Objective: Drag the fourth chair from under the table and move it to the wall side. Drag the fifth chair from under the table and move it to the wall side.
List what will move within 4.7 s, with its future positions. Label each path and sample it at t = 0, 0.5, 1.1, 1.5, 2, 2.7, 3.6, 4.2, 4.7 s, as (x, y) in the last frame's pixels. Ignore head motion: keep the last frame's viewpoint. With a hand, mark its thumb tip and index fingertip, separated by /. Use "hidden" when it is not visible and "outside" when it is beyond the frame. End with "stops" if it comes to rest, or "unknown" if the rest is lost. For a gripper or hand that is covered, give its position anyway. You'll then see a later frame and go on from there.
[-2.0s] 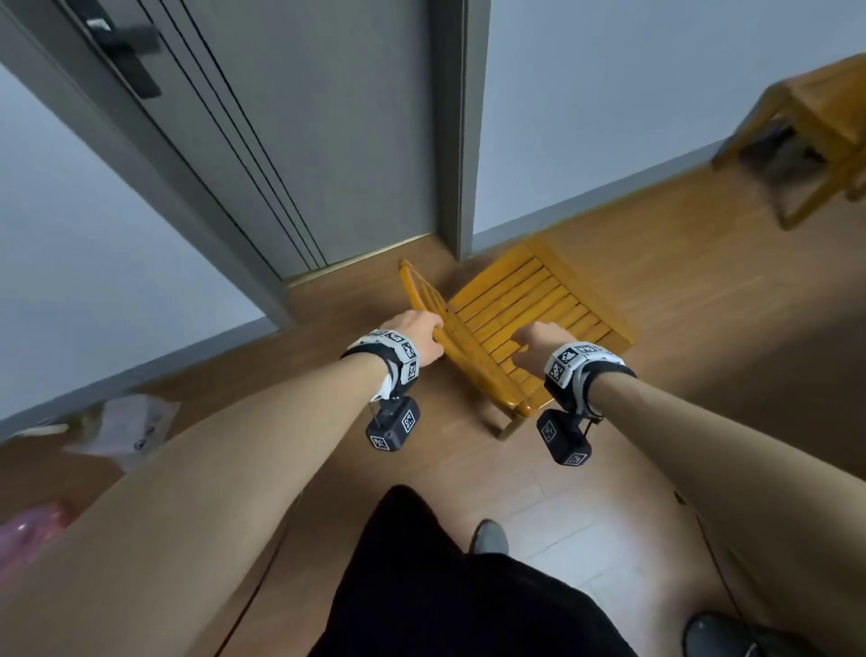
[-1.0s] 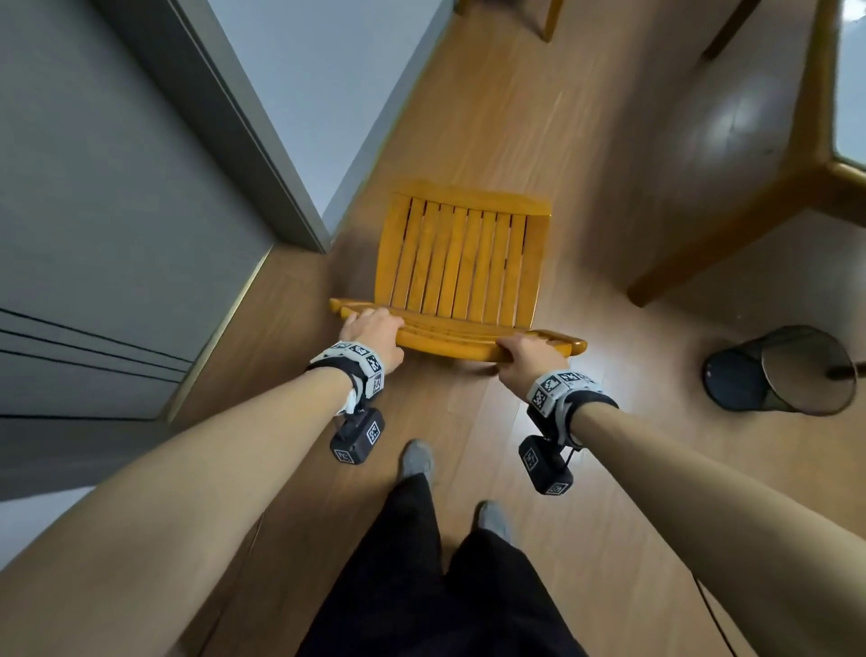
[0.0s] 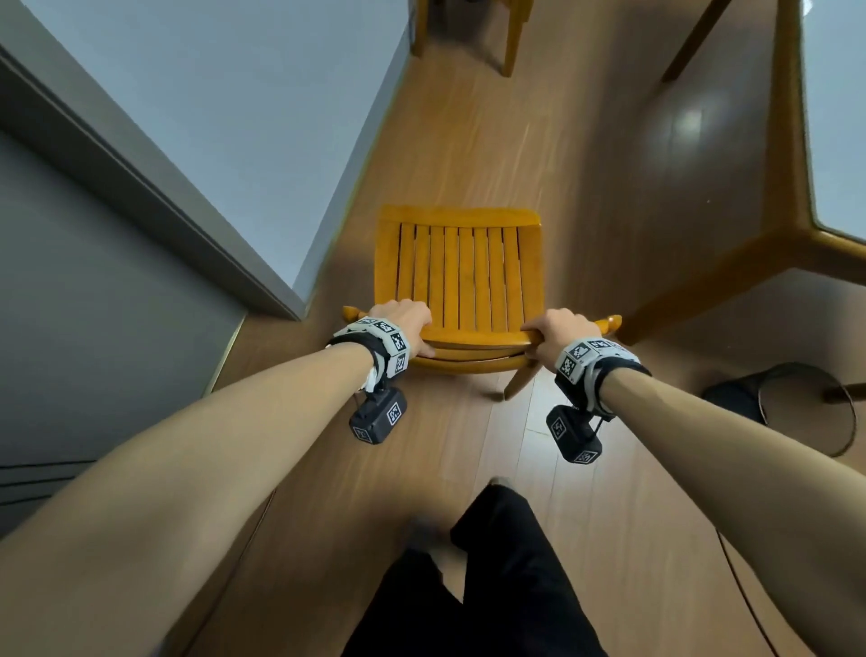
wooden slatted chair: (460, 295) (503, 163) (501, 16) outside outside outside outside outside hidden
left hand: (437, 351)/(424, 327) (492, 193)/(476, 190) (503, 23)/(486, 27) outside outside outside outside outside outside/(635, 7)
right hand: (535, 348)/(524, 345) (582, 185)/(570, 189) (571, 12)/(558, 15) outside outside outside outside outside outside

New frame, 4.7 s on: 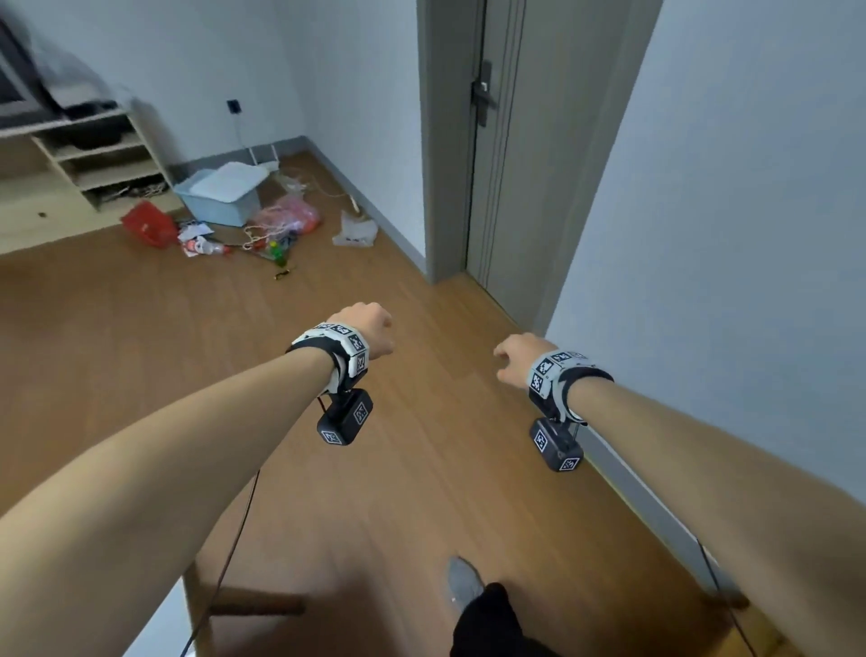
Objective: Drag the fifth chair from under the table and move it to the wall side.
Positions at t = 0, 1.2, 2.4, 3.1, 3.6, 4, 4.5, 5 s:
left hand: (393, 346)/(390, 322) outside outside unknown
right hand: (504, 373)/(495, 354) outside outside outside unknown

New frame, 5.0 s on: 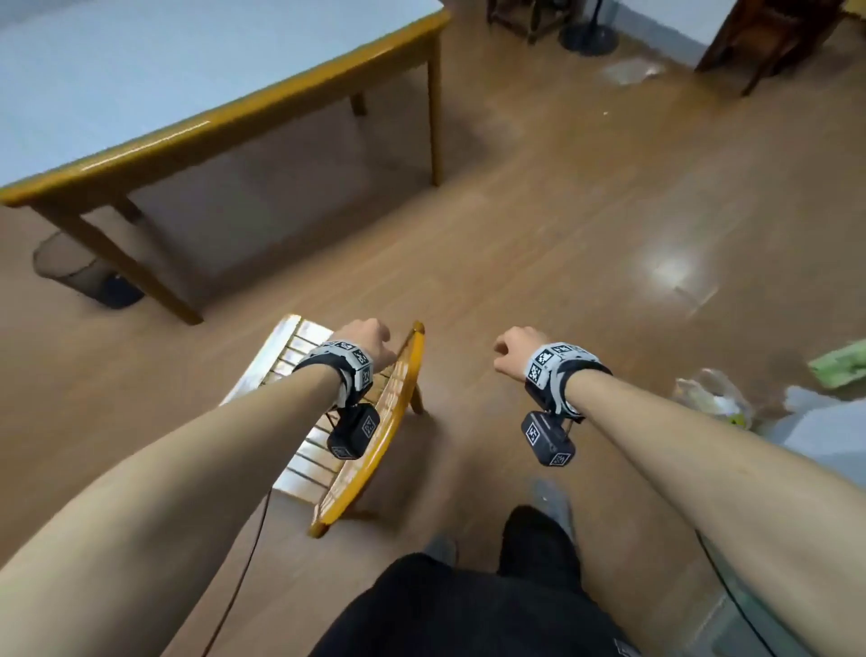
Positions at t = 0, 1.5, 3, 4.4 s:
wooden slatted chair: (325, 427) (275, 382) (187, 373) (114, 406)
left hand: (391, 354)/(386, 337) (255, 412)/(251, 414) (100, 356)/(90, 362) (62, 399)/(58, 400)
right hand: (499, 364)/(494, 352) (311, 321)/(306, 322) (148, 276)/(140, 278) (96, 315)/(95, 316)

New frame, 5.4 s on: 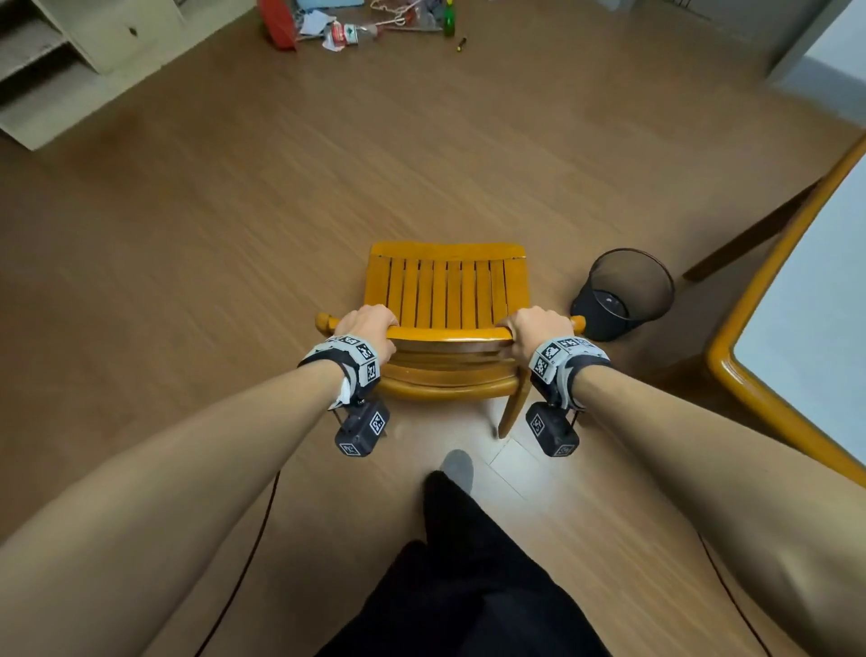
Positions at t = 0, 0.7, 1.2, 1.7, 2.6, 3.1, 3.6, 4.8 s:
wooden slatted chair: (448, 318) (500, 130) (570, 40) outside outside outside outside outside
left hand: (392, 347)/(392, 343) (453, 138)/(458, 131) (521, 44)/(532, 41) outside outside outside outside outside
right hand: (501, 351)/(507, 340) (548, 152)/(548, 149) (604, 70)/(606, 71) (689, 6)/(694, 9) outside outside outside outside

